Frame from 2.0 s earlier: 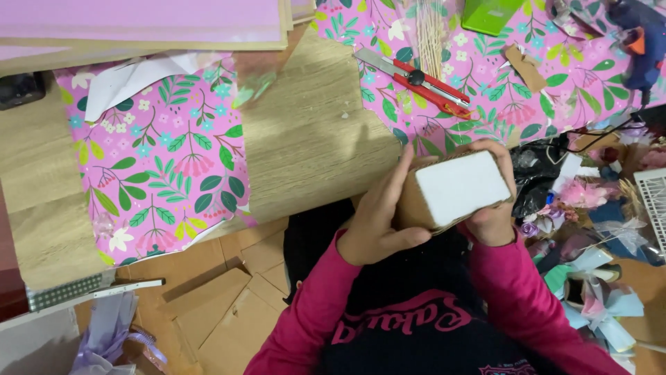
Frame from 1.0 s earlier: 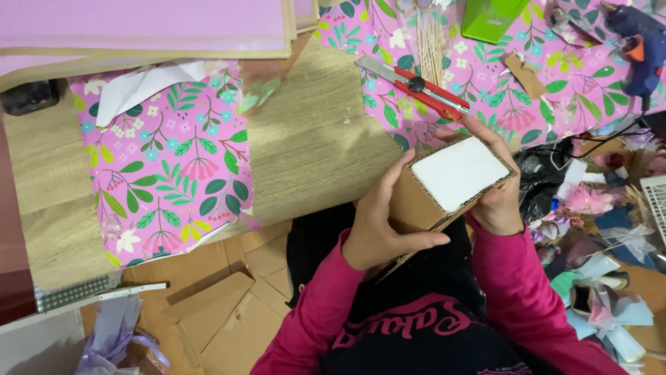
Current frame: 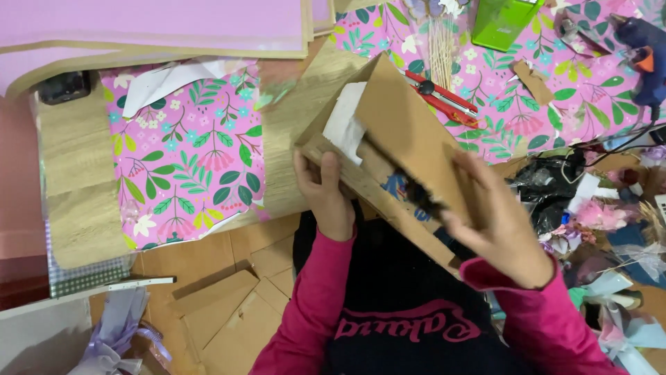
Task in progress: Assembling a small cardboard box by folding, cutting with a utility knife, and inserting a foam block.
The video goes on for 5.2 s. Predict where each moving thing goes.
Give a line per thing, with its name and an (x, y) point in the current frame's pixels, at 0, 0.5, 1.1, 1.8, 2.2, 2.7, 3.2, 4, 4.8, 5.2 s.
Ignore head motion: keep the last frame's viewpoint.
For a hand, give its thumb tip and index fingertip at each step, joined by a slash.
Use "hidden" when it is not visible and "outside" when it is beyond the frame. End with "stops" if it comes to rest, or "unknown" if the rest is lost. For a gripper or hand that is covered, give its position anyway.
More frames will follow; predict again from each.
folded brown cardboard box: (401, 156) (500, 163) (482, 177) (471, 176) (477, 176) (484, 180) (468, 182) (477, 166) (484, 178) (485, 181)
white foam block: (347, 123) (432, 180) (434, 220) (429, 224) (436, 226) (436, 229) (399, 217) (412, 206) (441, 224) (445, 227)
left hand: (329, 153)/(312, 136) (436, 234)/(383, 170) (428, 271)/(395, 190) (436, 262)/(392, 193) (435, 273)/(400, 195) (445, 266)/(402, 206) (404, 251)/(360, 200) (410, 242)/(368, 181) (442, 288)/(408, 193) (454, 295)/(416, 204)
right hand: (442, 216)/(464, 154) (444, 211)/(448, 163) (429, 216)/(427, 210) (423, 242)/(415, 214) (432, 221)/(426, 212) (436, 250)/(464, 210) (566, 231)/(650, 135) (445, 206)/(461, 183) (472, 202)/(462, 185) (491, 195)/(498, 209)

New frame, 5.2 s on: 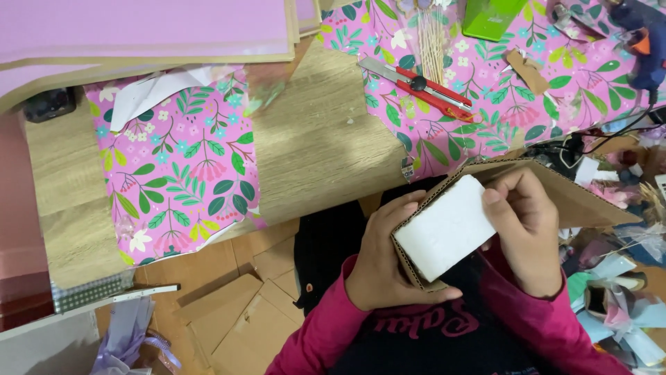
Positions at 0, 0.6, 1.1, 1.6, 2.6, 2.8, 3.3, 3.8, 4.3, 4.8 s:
folded brown cardboard box: (484, 179) (483, 174) (472, 175) (460, 193) (419, 223) (417, 217) (445, 224) (441, 215) (498, 171) (523, 172)
white foam block: (445, 227) (442, 224) (406, 214) (392, 206) (411, 200) (415, 203) (451, 222) (455, 214) (581, 118) hidden
left hand: (458, 297)/(413, 208) (452, 282)/(410, 205) (411, 253)/(372, 199) (396, 242)/(353, 194) (423, 313)/(365, 196) (440, 263)/(371, 196) (434, 270)/(378, 186) (416, 238)/(387, 229) (433, 233)/(420, 204) (401, 261)/(388, 226)
right hand: (491, 191)/(499, 205) (489, 184)/(492, 204) (559, 208)/(562, 182) (516, 222)/(503, 188) (403, 269)/(445, 214) (412, 253)/(443, 218) (434, 270)/(510, 160) (441, 253)/(502, 176) (594, 157)/(577, 113) (584, 172)/(656, 129)

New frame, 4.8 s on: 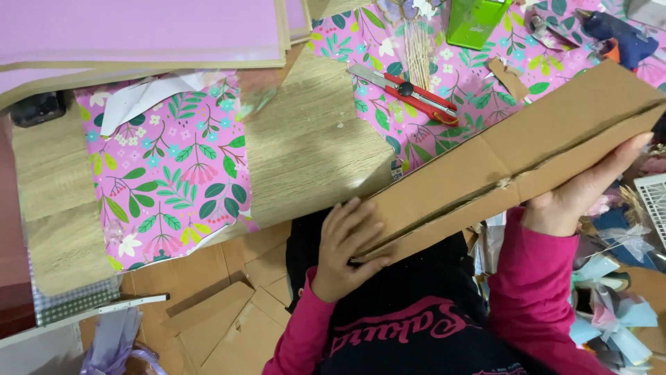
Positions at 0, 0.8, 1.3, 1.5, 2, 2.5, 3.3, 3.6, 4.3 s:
folded brown cardboard box: (505, 167) (520, 182) (471, 195) (452, 205) (414, 220) (353, 194) (367, 228) (381, 219) (349, 221)
white foam block: hidden hidden (553, 152) (459, 199) (421, 224) (316, 162) (359, 182) (378, 207) (337, 205)
left hand: (391, 257)/(378, 223) (395, 256)/(367, 213) (397, 264)/(367, 198) (427, 277)/(374, 186) (416, 268)/(371, 203) (325, 188)/(285, 183) (385, 250)/(304, 169) (420, 246)/(351, 214) (388, 225)/(318, 220)
right hand: (562, 167)/(625, 124) (589, 217)/(614, 100) (516, 210)/(547, 111) (460, 240)/(494, 148) (426, 260)/(445, 167) (366, 231)/(397, 176) (388, 279)/(389, 238) (403, 261)/(403, 209) (380, 256)/(391, 198)

